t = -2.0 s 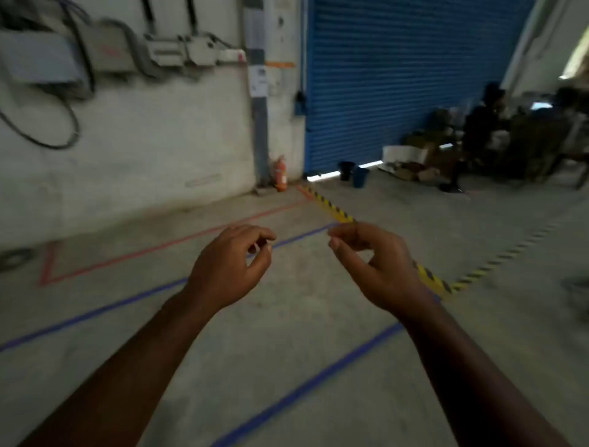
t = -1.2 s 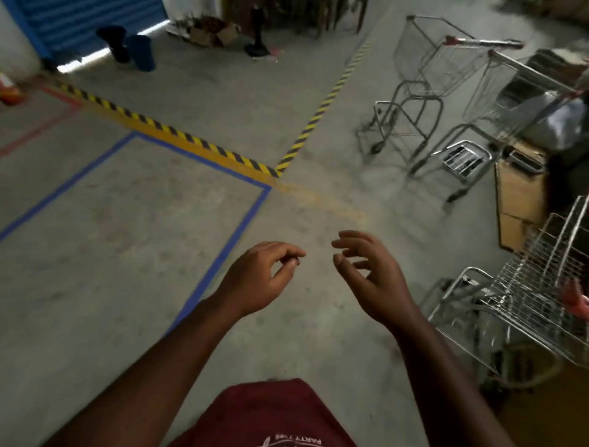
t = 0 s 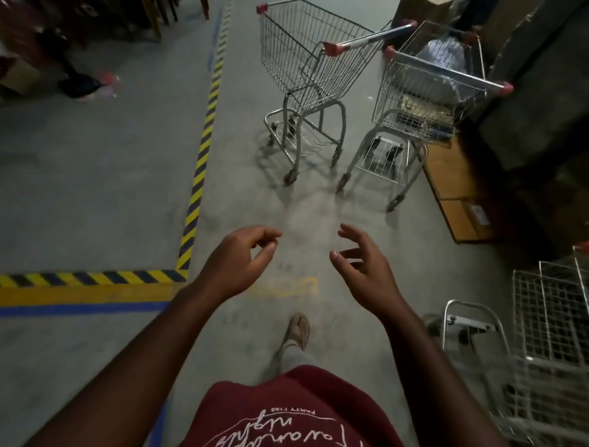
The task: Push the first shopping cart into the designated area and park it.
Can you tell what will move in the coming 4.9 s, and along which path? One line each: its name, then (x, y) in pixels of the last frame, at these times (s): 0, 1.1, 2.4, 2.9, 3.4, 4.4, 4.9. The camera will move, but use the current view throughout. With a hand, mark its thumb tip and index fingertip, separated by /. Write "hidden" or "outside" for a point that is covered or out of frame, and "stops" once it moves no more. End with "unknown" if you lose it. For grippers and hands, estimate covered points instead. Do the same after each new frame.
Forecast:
metal shopping cart with white label on handle: (311, 78) (311, 78) (279, 81) (245, 98) (207, 130) (167, 263) (138, 427)
left hand: (271, 244)/(279, 235) (336, 34)/(339, 28) (290, 37)/(285, 56) (247, 63)/(243, 82) (242, 104)/(244, 125) (298, 312)/(313, 331) outside
right hand: (333, 253)/(341, 225) (358, 35)/(364, 21) (329, 49)/(334, 49) (297, 75)/(304, 75) (294, 103)/(295, 103) (329, 236)/(320, 222) (366, 421)/(349, 387)

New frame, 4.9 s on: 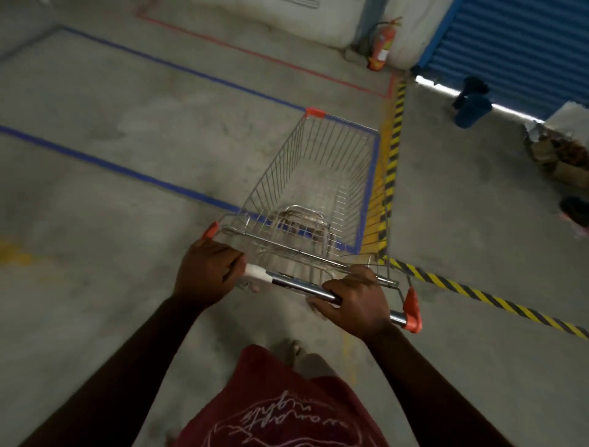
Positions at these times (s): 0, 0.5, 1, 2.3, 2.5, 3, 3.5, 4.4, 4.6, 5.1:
metal shopping cart with white label on handle: (313, 203) (194, 122) (83, 60) outside outside outside outside outside outside outside
left hand: (239, 253)/(234, 259) (142, 200)/(137, 184) (34, 129)/(34, 124) outside outside outside outside outside outside outside
right hand: (312, 292)/(330, 295) (200, 200)/(199, 194) (93, 126)/(100, 128) outside outside outside outside outside outside outside

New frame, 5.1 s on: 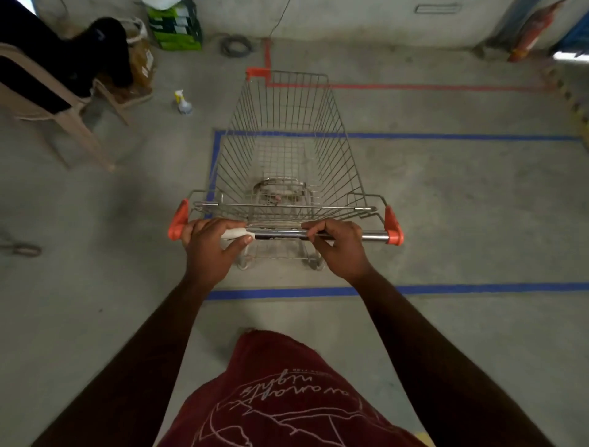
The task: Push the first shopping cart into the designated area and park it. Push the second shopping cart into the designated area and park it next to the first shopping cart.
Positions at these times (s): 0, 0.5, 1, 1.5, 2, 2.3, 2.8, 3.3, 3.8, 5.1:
metal shopping cart with white label on handle: (285, 164) (285, 174) (280, 174) (276, 182) (278, 185) (278, 185) (281, 185) (282, 186) (276, 181) (374, 222)
left hand: (249, 234)/(242, 227) (247, 249)/(239, 241) (249, 252)/(241, 243) (243, 266)/(236, 257) (247, 270)/(238, 258) (249, 270)/(241, 259) (251, 271)/(243, 261) (244, 274)/(239, 257) (240, 273)/(237, 256) (476, 314)/(487, 314)
right hand: (310, 233)/(309, 232) (311, 246)/(309, 245) (316, 253)/(315, 254) (313, 267)/(310, 269) (317, 269)/(316, 273) (319, 270)/(318, 274) (323, 270)/(320, 272) (321, 270)/(319, 272) (319, 271)/(314, 271) outside/(582, 343)

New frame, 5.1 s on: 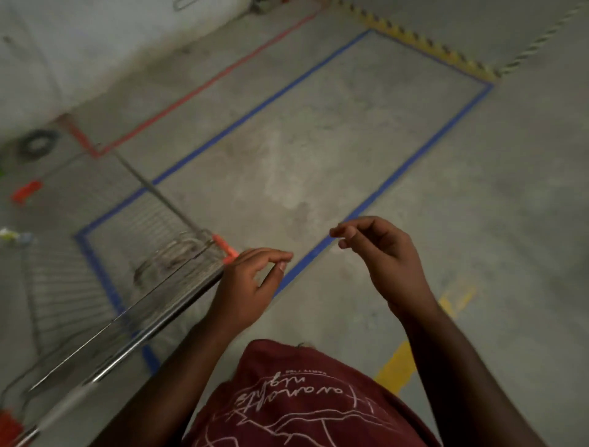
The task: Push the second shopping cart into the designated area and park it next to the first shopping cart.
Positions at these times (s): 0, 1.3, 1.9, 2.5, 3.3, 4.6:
left hand: (280, 265)/(288, 256) (512, 92)/(520, 91) outside outside outside outside
right hand: (349, 230)/(341, 232) (566, 110)/(563, 106) outside outside outside outside

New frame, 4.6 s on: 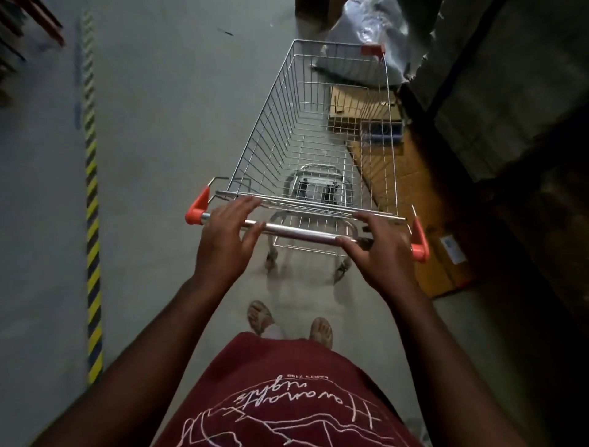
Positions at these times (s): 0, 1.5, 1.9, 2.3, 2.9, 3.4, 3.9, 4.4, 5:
metal shopping cart with plain chrome handle: (322, 152) (188, 294) outside outside outside hidden hidden hidden hidden
left hand: (261, 222)/(259, 201) (203, 413)/(187, 399) outside outside outside unknown
right hand: (338, 241)/(352, 218) (289, 358)/(280, 340) outside outside outside outside unknown

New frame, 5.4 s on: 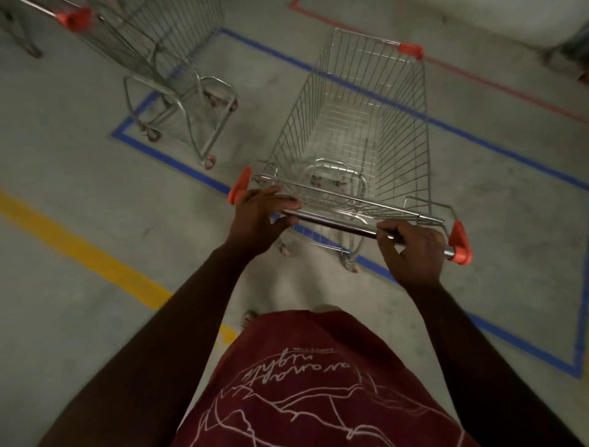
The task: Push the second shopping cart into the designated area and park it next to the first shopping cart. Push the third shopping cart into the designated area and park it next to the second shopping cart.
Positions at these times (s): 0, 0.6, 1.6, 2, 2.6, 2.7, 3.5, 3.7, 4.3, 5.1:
metal shopping cart with plain chrome handle: (352, 143) (266, 47) outside outside outside outside outside outside (119, 6) hidden
left hand: (292, 217)/(294, 201) (208, 109)/(211, 95) (117, 33)/(131, 25) (77, 32)/(103, 25) (77, 29)/(86, 8) (74, 27)/(86, 9) (66, 27)/(84, 17) (65, 20)/(76, 15) (145, 128)/(154, 130) (368, 401)/(375, 416)
right hand: (383, 230)/(382, 225) (277, 129)/(285, 126) (197, 55)/(203, 76) (190, 66)/(192, 79) (159, 49)/(172, 58) (134, 45)/(149, 49) (128, 37)/(134, 52) (101, 28)/(108, 32) (153, 174)/(161, 170) outside

